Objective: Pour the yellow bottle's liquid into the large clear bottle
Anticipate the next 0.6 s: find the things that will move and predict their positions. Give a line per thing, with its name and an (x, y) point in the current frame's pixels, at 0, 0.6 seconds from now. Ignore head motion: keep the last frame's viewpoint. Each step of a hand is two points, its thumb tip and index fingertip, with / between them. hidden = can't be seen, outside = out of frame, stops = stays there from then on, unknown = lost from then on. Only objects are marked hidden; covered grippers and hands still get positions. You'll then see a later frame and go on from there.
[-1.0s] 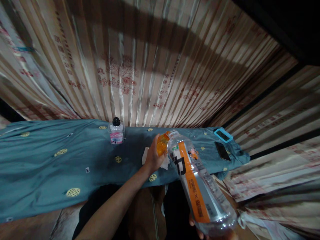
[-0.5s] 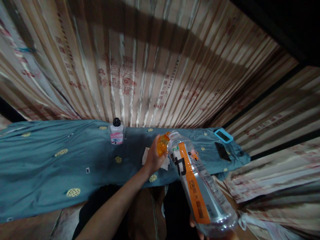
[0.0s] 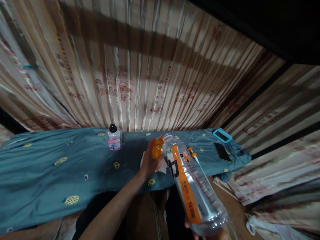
right hand: (225, 231)/(193, 205) (217, 228)/(203, 194)

